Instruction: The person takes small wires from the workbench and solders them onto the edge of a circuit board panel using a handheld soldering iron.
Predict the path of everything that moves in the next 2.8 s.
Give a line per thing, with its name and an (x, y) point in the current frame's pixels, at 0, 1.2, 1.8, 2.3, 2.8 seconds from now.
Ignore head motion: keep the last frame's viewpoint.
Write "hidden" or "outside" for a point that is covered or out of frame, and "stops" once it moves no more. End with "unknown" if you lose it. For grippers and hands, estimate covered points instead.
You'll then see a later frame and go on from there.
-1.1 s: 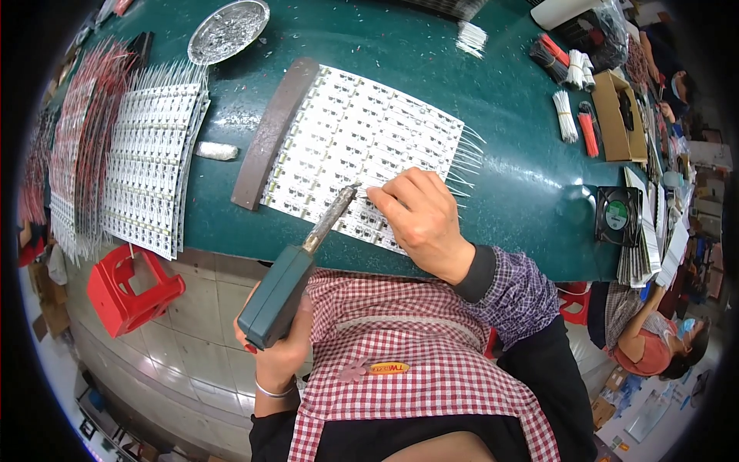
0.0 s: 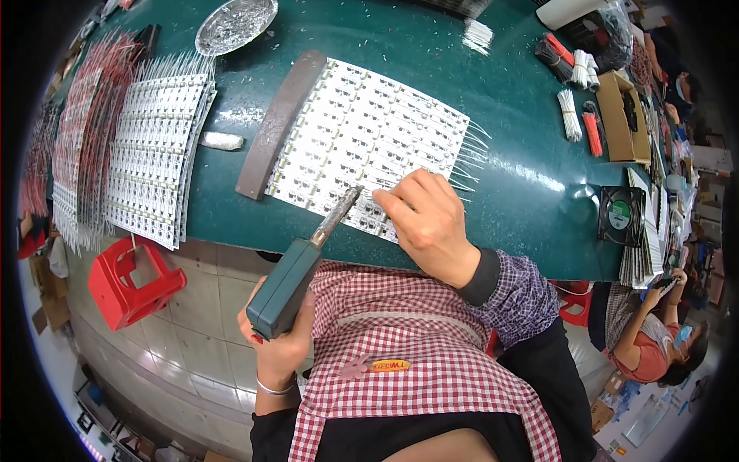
dark green soldering gun: (290, 280) (283, 286) (290, 283) (279, 291) (281, 291)
thin white wires: (371, 192) (368, 193) (368, 194) (370, 195) (367, 208)

